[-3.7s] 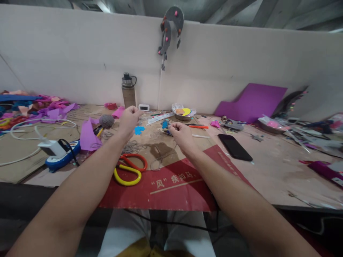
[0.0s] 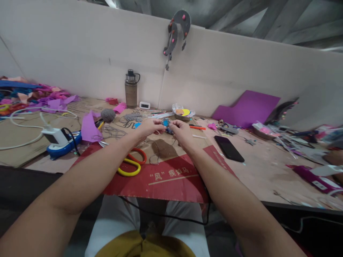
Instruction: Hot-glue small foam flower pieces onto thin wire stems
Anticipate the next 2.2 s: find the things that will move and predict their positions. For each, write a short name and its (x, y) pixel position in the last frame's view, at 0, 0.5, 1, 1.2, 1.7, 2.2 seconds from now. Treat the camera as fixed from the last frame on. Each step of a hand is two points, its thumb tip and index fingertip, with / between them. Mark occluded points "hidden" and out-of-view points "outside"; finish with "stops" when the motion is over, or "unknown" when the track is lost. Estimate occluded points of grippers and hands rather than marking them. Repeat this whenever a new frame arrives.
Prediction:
blue foam flower on thin wire stem: (166, 124) (163, 126) (160, 123) (160, 123) (156, 123) (155, 124)
blue hot glue gun: (170, 131) hidden hidden hidden (178, 133) (177, 131)
left hand: (166, 128)/(164, 130) (163, 130)/(160, 133) (160, 126)/(159, 128) (160, 126)/(159, 128) (157, 127)/(155, 126) (156, 127)/(153, 129)
right hand: (169, 124)/(170, 127) (167, 128)/(168, 131) (166, 126)/(166, 125) (167, 127)/(167, 126) (176, 134)/(183, 138) (179, 133)/(181, 136)

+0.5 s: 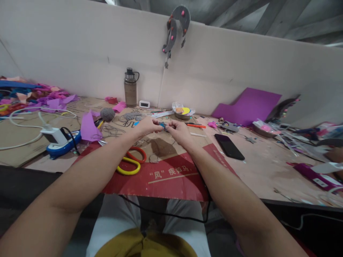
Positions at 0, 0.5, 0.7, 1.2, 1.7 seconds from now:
blue foam flower on thin wire stem: (163, 125) (159, 122) (159, 121) (155, 121) (155, 123)
left hand: (163, 128)/(159, 131) (160, 125)/(158, 127) (160, 125)/(158, 127) (157, 126)/(154, 125) (155, 126)/(153, 127)
right hand: (166, 127)/(168, 129) (165, 125)/(165, 124) (166, 125)/(166, 125) (176, 133)/(182, 137) (179, 132)/(181, 135)

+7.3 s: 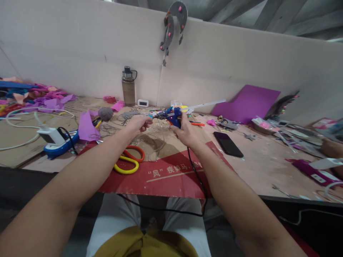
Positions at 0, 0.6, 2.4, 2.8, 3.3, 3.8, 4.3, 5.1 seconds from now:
blue foam flower on thin wire stem: (151, 117) (151, 117) (156, 117) (160, 117) (162, 122) (162, 121) (164, 121) (164, 124)
blue hot glue gun: (173, 116) (173, 116) (182, 131) (189, 130) stops
left hand: (152, 120)/(149, 120) (152, 120)/(149, 120) (159, 122)/(155, 121) (161, 122)/(158, 121) (162, 123)/(161, 121) (164, 123)/(160, 121) (165, 123)/(162, 120) (165, 122)/(163, 123)
right hand: (171, 126)/(173, 115) (171, 126)/(173, 112) (185, 123)/(187, 129) (161, 121)/(163, 116) (166, 121)/(166, 121) (166, 120)/(167, 121) (167, 120)/(167, 120) (167, 121)/(166, 122)

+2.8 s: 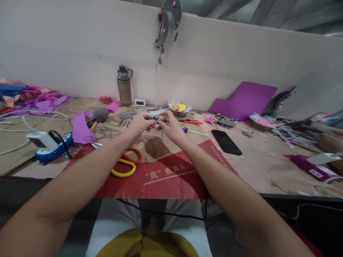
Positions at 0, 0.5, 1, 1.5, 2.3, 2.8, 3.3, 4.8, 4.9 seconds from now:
blue foam flower on thin wire stem: (156, 117) (159, 122) (159, 121) (161, 121) (161, 124) (161, 123) (162, 127) (162, 124) (162, 124)
left hand: (158, 122)/(154, 121) (159, 123)/(158, 121) (161, 123)/(156, 121) (162, 123)/(158, 119) (162, 122)/(160, 122) stops
right hand: (158, 121)/(159, 115) (163, 120)/(163, 121) (163, 120)/(164, 121) (164, 119)/(164, 119) (163, 121)/(163, 122) (162, 122)/(161, 123) (166, 125)/(165, 126) stops

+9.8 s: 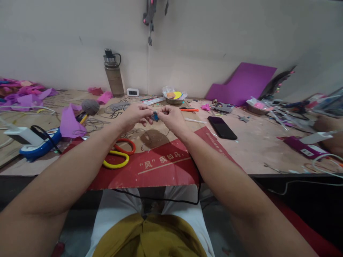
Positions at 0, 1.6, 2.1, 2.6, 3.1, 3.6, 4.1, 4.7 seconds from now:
blue foam flower on thin wire stem: (155, 116) (137, 99) (137, 100) (139, 102) stops
blue hot glue gun: hidden (172, 118) (178, 99) (171, 100) (162, 101) stops
left hand: (155, 114)/(155, 115) (135, 98)/(135, 99) (135, 99)/(136, 101) (138, 100)/(138, 102) stops
right hand: (157, 113)/(158, 116) (173, 122)/(175, 123) (175, 112)/(176, 109) unknown

